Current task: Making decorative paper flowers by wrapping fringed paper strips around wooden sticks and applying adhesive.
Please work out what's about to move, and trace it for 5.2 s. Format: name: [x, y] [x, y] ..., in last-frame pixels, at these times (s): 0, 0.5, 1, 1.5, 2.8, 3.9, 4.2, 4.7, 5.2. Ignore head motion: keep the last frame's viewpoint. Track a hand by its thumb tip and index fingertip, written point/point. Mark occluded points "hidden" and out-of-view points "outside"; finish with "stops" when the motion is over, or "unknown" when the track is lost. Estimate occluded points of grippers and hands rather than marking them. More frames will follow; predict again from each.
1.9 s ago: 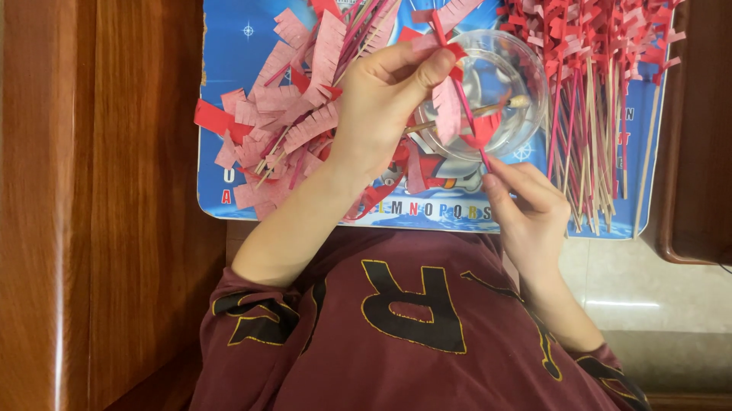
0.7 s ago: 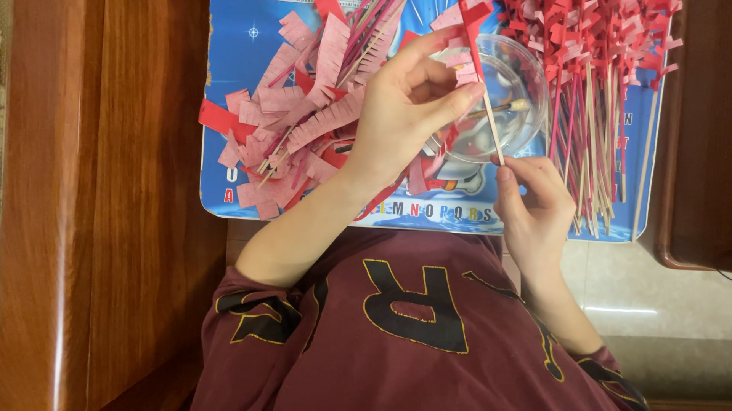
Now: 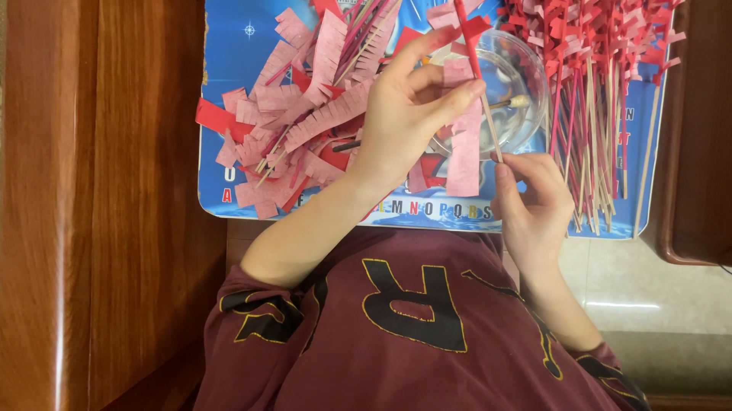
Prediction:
stick wrapped in red and pink fringed paper: [475, 63] [472, 67] [478, 64] [471, 73] [476, 77] [468, 91] [471, 92] [468, 91] [461, 90]
left hand: [477, 92]/[463, 35] [469, 91]/[448, 33] [472, 95]/[451, 31] [485, 105]/[463, 35] [490, 122]/[474, 60] [491, 129]/[475, 91] [485, 132]/[474, 79] [493, 141]/[480, 89] [478, 134]/[454, 79]

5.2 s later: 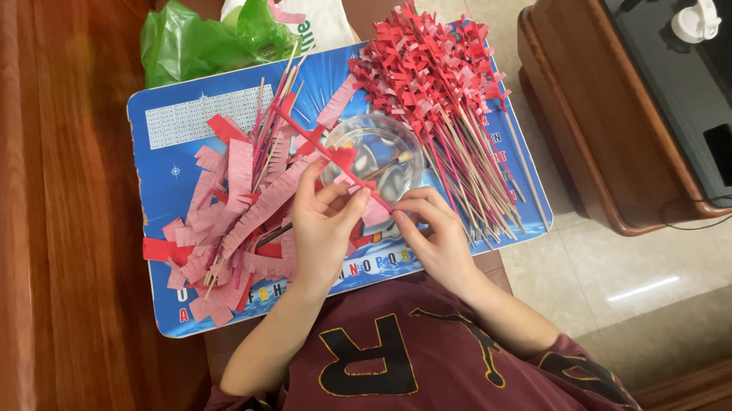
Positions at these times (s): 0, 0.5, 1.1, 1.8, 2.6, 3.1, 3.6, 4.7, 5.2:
stick wrapped in red and pink fringed paper: [339, 163] [336, 164] [323, 166] [263, 177] [249, 177] [320, 148] [327, 147] [337, 144] [343, 145]
left hand: [365, 192]/[332, 157] [375, 198]/[351, 162] [372, 190]/[348, 158] [294, 190]/[273, 163] [282, 186]/[257, 162] [327, 157]/[292, 126] [339, 159]/[312, 126] [348, 168]/[317, 116] [346, 172]/[321, 123]
right hand: [396, 217]/[393, 208] [395, 216]/[395, 209] [394, 199]/[396, 188] [392, 174]/[381, 154] [405, 159]/[366, 120] [407, 174]/[379, 132] [399, 191]/[364, 167] [380, 184]/[373, 176] [377, 183]/[373, 175]

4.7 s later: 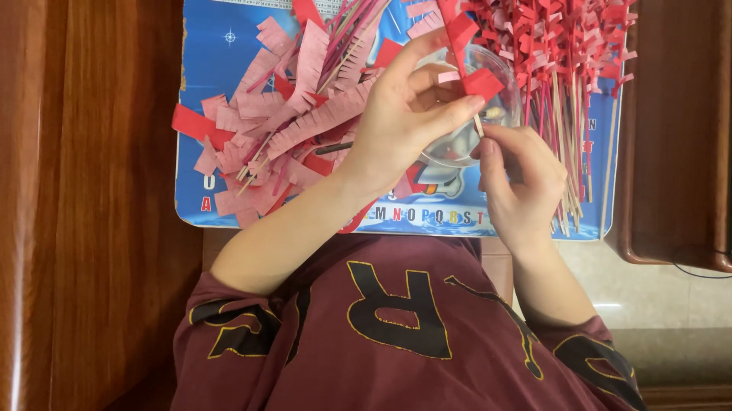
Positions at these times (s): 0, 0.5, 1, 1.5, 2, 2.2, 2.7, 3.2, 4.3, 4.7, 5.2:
stick wrapped in red and pink fringed paper: [464, 75] [475, 79] [474, 81] [469, 79] [466, 76] [466, 59] [456, 59] [453, 56] [660, 74] [612, 98] [601, 82]
left hand: [473, 109]/[459, 31] [474, 112]/[463, 41] [468, 113]/[477, 95] [465, 113]/[473, 92] [468, 121]/[473, 104] [470, 125]/[474, 112] [461, 125]/[466, 110] [460, 123]/[467, 110] [457, 142]/[464, 111] [316, 36]/[311, 2] [306, 55]/[275, 45]
right hand: [484, 142]/[481, 130] [484, 139]/[484, 128] [478, 139]/[487, 123] [470, 138]/[487, 124] [481, 147]/[497, 134] [480, 161]/[473, 155] [466, 165]/[460, 162] [461, 163]/[463, 155] [633, 133]/[634, 136] [608, 143]/[612, 140] [639, 146]/[636, 137]

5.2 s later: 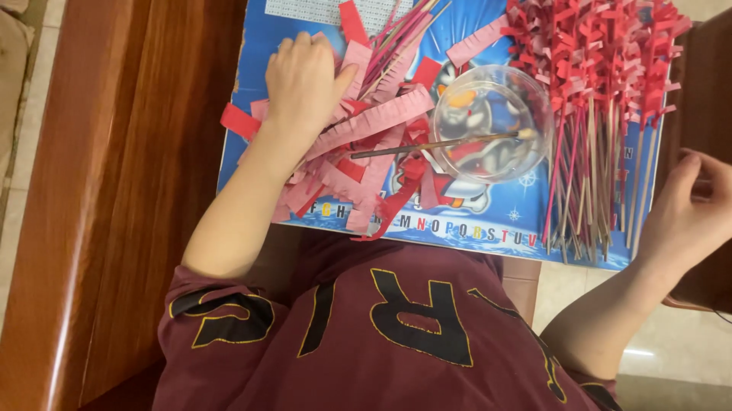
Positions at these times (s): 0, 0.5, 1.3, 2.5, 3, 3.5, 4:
long pink fringed paper strip: hidden hidden hidden hidden [333, 84] [372, 117] [427, 115]
crumpled red and pink fringed paper strip: hidden hidden [352, 42] [247, 45] [240, 70] [232, 95] [232, 95]
left hand: [351, 65]/[324, 55] [350, 75]/[347, 70] [344, 57]/[346, 48] [205, 17]/[209, 30] [312, 66]/[315, 43] [352, 110]/[362, 86] [395, 147]/[391, 104]
right hand: [685, 170]/[682, 160] [572, 45]/[568, 35] [376, 54]/[388, 56] [408, 34]/[416, 25] unknown

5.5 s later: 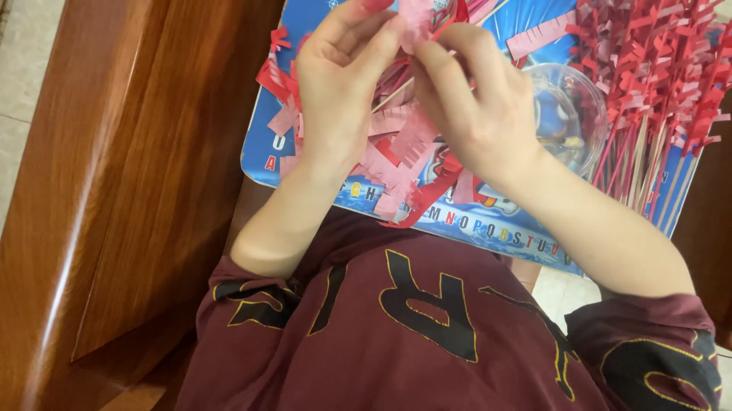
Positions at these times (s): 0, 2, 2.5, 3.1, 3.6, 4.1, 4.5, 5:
thin magenta wooden stick: hidden hidden hidden [692, 118] [665, 163] [610, 174] [576, 94] [593, 88]
long pink fringed paper strip: [416, 29] [400, 53] [405, 91] [448, 100] [477, 116] [533, 89] [545, 71] [577, 77]
left hand: [391, 25]/outside [393, 50]/[393, 34] [408, 50]/[409, 31] [439, 73]/[441, 53] [469, 87]/[472, 73] [565, 38]/[567, 28] outside outside
right hand: [434, 55]/[429, 35] [701, 43]/[699, 45] unknown

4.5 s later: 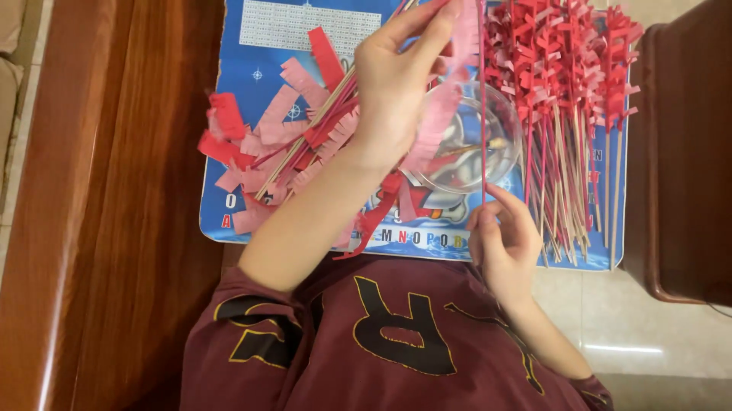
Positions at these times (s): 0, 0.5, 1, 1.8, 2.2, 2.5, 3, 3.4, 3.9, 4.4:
thin magenta wooden stick: [483, 108] [486, 104] [492, 105] [498, 109] [497, 115] [502, 122] [498, 136] [495, 155] [494, 167] [476, 129]
long pink fringed paper strip: [444, 97] [466, 99] [490, 105] [497, 99] [496, 111] [508, 118] [503, 130] [504, 135] [521, 100] [491, 87]
left hand: [451, 21]/[455, 6] [466, 20]/outside [478, 27]/[488, 5] [473, 32]/[484, 13] [478, 41]/[489, 14] [484, 45]/[494, 14] [482, 53]/[498, 26] [482, 53]/[503, 38] [476, 51]/[499, 30] [444, 20]/outside
right hand: [485, 215]/[489, 185] [484, 215]/[491, 186] [483, 212]/[493, 183] [491, 208]/[501, 182] [494, 207]/[505, 185] [503, 203]/[513, 185] [501, 210]/[510, 190] [498, 215]/[510, 187] [509, 163]/[515, 140] [532, 200]/[524, 155]

